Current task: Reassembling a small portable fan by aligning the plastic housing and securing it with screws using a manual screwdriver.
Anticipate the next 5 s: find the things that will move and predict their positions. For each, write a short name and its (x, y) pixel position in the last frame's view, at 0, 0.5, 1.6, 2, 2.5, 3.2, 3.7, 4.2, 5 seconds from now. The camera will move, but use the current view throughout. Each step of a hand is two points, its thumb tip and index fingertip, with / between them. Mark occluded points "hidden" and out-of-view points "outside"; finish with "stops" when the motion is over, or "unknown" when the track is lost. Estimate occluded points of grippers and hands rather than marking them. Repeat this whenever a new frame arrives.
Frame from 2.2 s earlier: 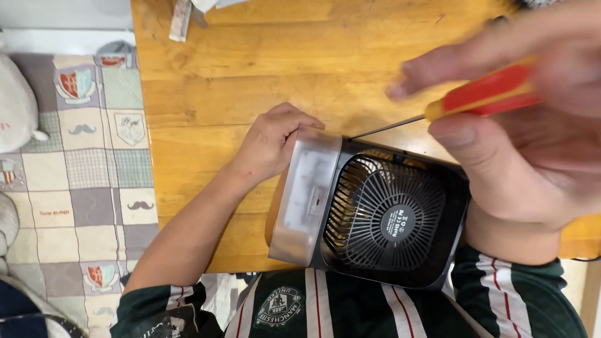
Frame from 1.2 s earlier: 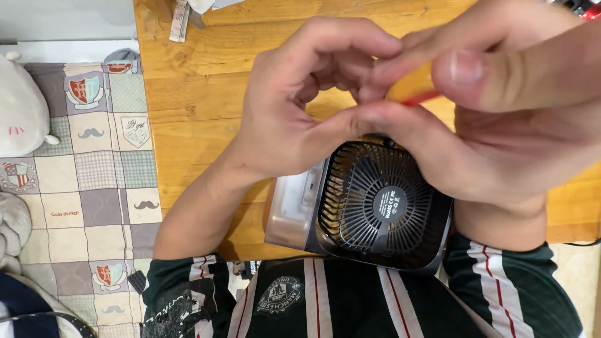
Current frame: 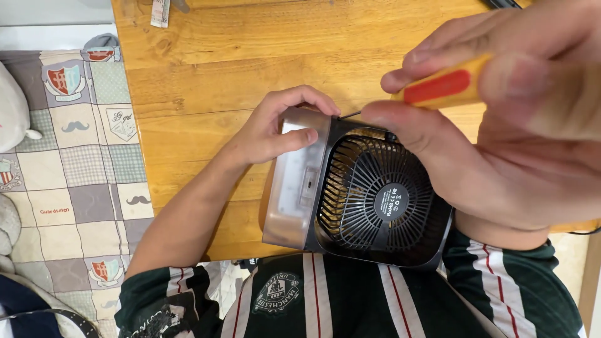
red and yellow screwdriver: (430, 90) (425, 98) (411, 102) (404, 93) (409, 94) (417, 86) (418, 86) (401, 96) (390, 102)
right hand: (422, 116)/(385, 123) (442, 122)/(380, 107) (392, 133)/(410, 106) (372, 114)/(406, 70) (407, 126)/(390, 102) (370, 110)/(452, 22) (391, 104)/(432, 46) (387, 123)/(382, 100) (403, 121)/(377, 127)

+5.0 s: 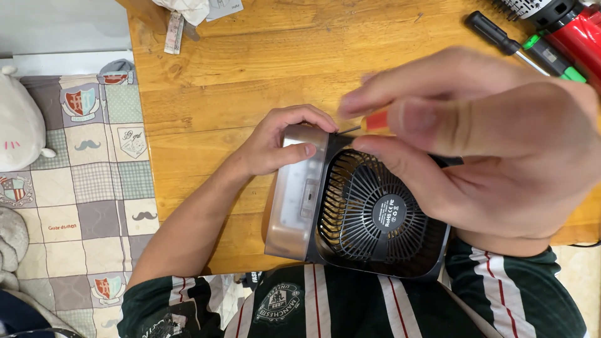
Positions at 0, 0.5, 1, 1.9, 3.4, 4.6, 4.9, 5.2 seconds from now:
red and yellow screwdriver: (377, 122) (389, 116) (382, 128) (382, 115) (369, 129) (372, 122) (379, 133) (456, 109)
left hand: (318, 147)/(332, 131) (318, 149)/(332, 132) (317, 147)/(331, 131) (317, 147)/(331, 129) (317, 149)/(329, 130) (316, 149)/(328, 131) (317, 148)/(331, 129) (315, 146)/(321, 135)
right hand: (389, 138)/(367, 144) (392, 128)/(370, 118) (377, 126)/(376, 103) (340, 119)/(398, 89) (357, 136)/(382, 115) (338, 137)/(392, 105) (373, 139)/(405, 118) (355, 135)/(361, 149)

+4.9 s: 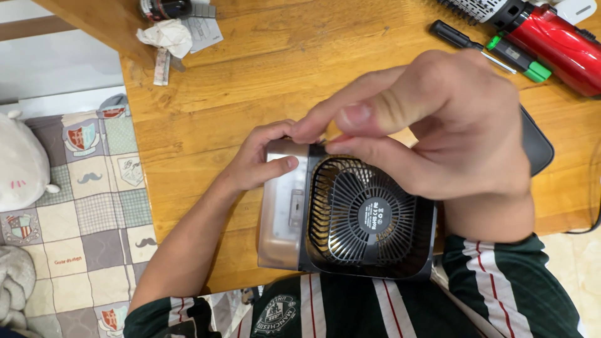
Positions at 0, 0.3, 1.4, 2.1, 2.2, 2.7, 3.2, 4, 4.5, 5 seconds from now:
small black portable fan with translucent tank: (348, 210) (347, 209) (347, 209) (347, 208) (347, 208) (344, 207) (343, 206) (332, 219) stops
red and yellow screwdriver: (334, 138) (413, 111) (521, 74) (482, 90) (483, 92) (486, 96) (493, 104) (490, 103) (489, 104) (472, 151)
left hand: (300, 159)/(312, 140) (299, 157)/(304, 146) (302, 158)/(315, 137) (302, 156)/(316, 137) (303, 156)/(316, 137) (301, 157)/(316, 136) (299, 162)/(316, 137) (286, 150)/(302, 133) (292, 148)/(305, 130) (373, 133)/(381, 123)
right hand: (333, 144)/(352, 123) (315, 142)/(321, 154) (497, 73)/(515, 65) (476, 93)/(487, 99) (481, 95)/(493, 105) (476, 98)/(476, 89) (481, 106)/(476, 93) (486, 101)/(477, 97) (485, 109)/(482, 96) (436, 131)/(431, 140)

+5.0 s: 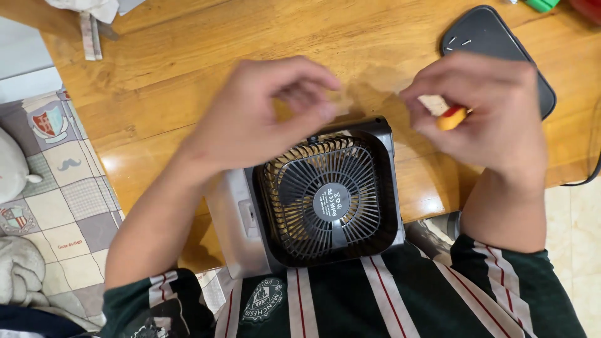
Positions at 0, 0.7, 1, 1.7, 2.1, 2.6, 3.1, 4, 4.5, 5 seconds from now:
red and yellow screwdriver: (454, 115) (416, 119) (420, 118) (415, 118) (414, 116) (414, 114) (420, 113) (469, 93) (444, 112) (342, 124)
left hand: (332, 106)/(340, 93) (370, 122)/(379, 102) (372, 123)/(379, 105) (370, 121)/(379, 103) (370, 122)/(379, 101) (370, 123)/(378, 102) (371, 123)/(378, 102) (282, 124)/(278, 101) (297, 142)/(299, 125) (291, 143)/(293, 122)
right hand: (413, 93)/(407, 105) (386, 122)/(380, 122) (382, 124)/(381, 120) (405, 119)/(381, 117) (404, 121)/(382, 116) (385, 122)/(380, 118) (383, 120)/(383, 117) (458, 108)/(473, 113) (416, 108)/(409, 109) (356, 122)/(317, 129)

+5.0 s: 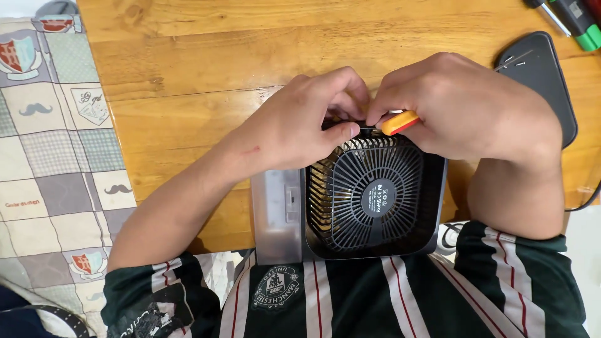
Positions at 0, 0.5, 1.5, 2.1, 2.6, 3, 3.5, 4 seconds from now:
small black portable fan with translucent tank: (349, 193) (349, 193) (362, 130) (351, 101) (343, 74) (345, 58) (338, 56) (338, 56)
red and yellow screwdriver: (402, 121) (399, 120) (561, 55) (539, 60) (527, 73) (514, 119) (491, 112) (492, 113)
left hand: (354, 131)/(364, 109) (355, 131)/(362, 106) (360, 24)/(350, 15) (392, 155)/(418, 149) (387, 140)/(405, 127) (404, 99)/(418, 98) (392, 103)/(415, 96) (389, 105)/(414, 97)
right hand: (417, 122)/(373, 122) (405, 129)/(364, 127) (533, 67)/(554, 69) (519, 65)/(528, 54) (515, 78)/(526, 75) (485, 86)/(484, 100) (505, 76)/(464, 76) (506, 75)/(460, 81)

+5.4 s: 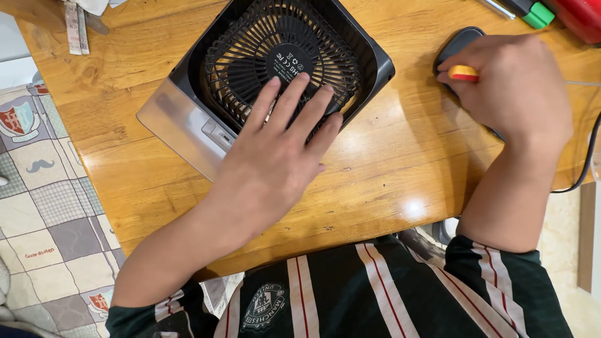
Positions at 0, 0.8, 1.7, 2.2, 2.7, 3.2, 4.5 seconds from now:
small black portable fan with translucent tank: (267, 81) (263, 81) (261, 78) (261, 78) (261, 78) (261, 78) (262, 66)
red and yellow screwdriver: (466, 74) (460, 63) (460, 60) (397, 156) (367, 154) (371, 152) (418, 116)
left hand: (314, 154)/(333, 118) (277, 187)/(308, 138) (276, 184)/(311, 139) (277, 176)/(313, 138) (280, 176)/(314, 133) (281, 177)/(314, 133) (303, 165)/(318, 105)
right hand: (456, 73)/(447, 68) (445, 68)/(473, 83) (455, 74)/(478, 83) (381, 124)/(367, 121) (364, 121)/(338, 125) (368, 119)/(341, 123) (407, 88)/(396, 93)

